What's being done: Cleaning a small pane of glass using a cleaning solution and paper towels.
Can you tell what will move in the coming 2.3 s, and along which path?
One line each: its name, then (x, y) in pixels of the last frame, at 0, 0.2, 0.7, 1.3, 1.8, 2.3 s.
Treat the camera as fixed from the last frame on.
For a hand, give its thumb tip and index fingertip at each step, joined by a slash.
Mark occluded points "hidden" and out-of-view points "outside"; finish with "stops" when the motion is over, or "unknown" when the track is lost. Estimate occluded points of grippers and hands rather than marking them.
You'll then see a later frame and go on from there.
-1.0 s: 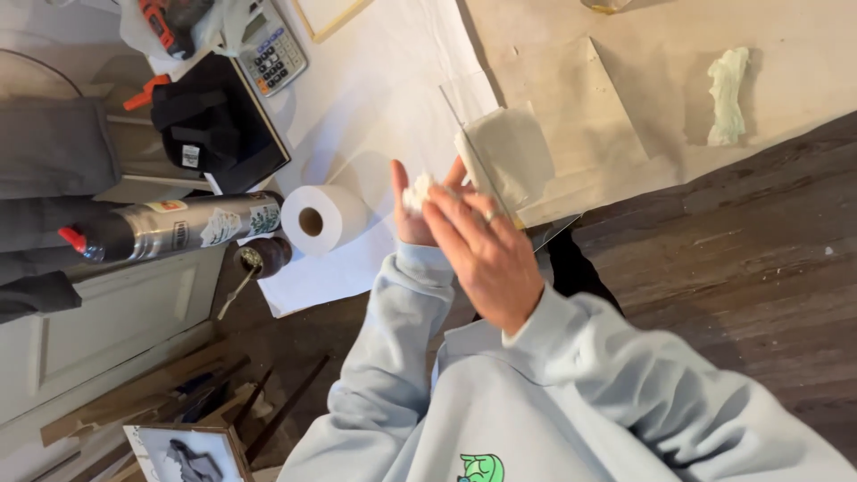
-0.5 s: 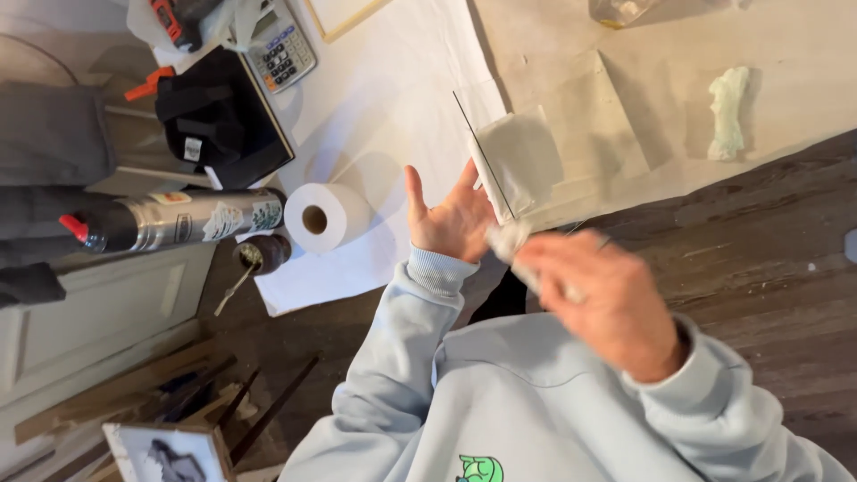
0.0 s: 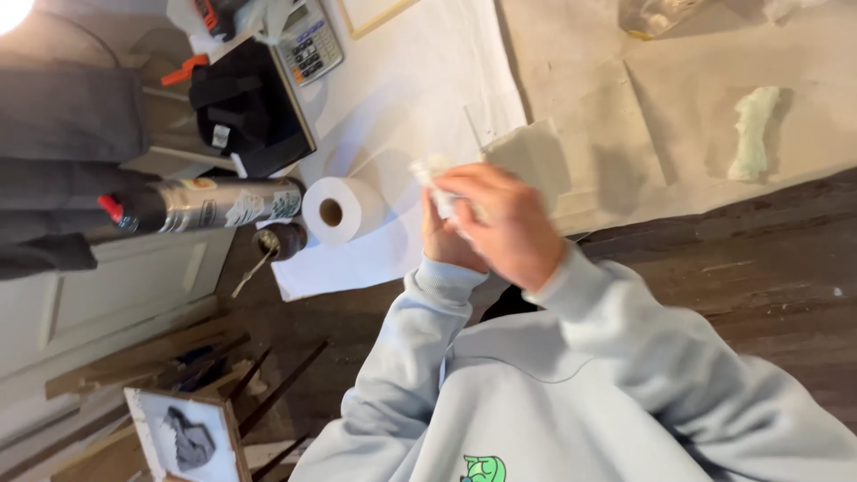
clear glass pane: (566, 151) (554, 138) (565, 140) (558, 140) (550, 146) (553, 139)
crumpled white paper towel: (438, 185) (446, 238) (646, 103) (631, 75) (551, 146) (448, 237)
folded paper towel: (529, 161) (509, 158) (511, 162) (512, 161) (493, 165) (506, 163)
left hand: (422, 196)/(475, 181) (432, 201)/(453, 166) (418, 171)/(483, 142) (425, 170)/(488, 148) (398, 175)/(453, 163) (393, 169)/(477, 155)
right hand: (452, 208)/(433, 196) (479, 229)/(459, 216) (656, 100)/(667, 82) (643, 98)/(635, 63) (533, 188)/(523, 165) (501, 253)/(481, 221)

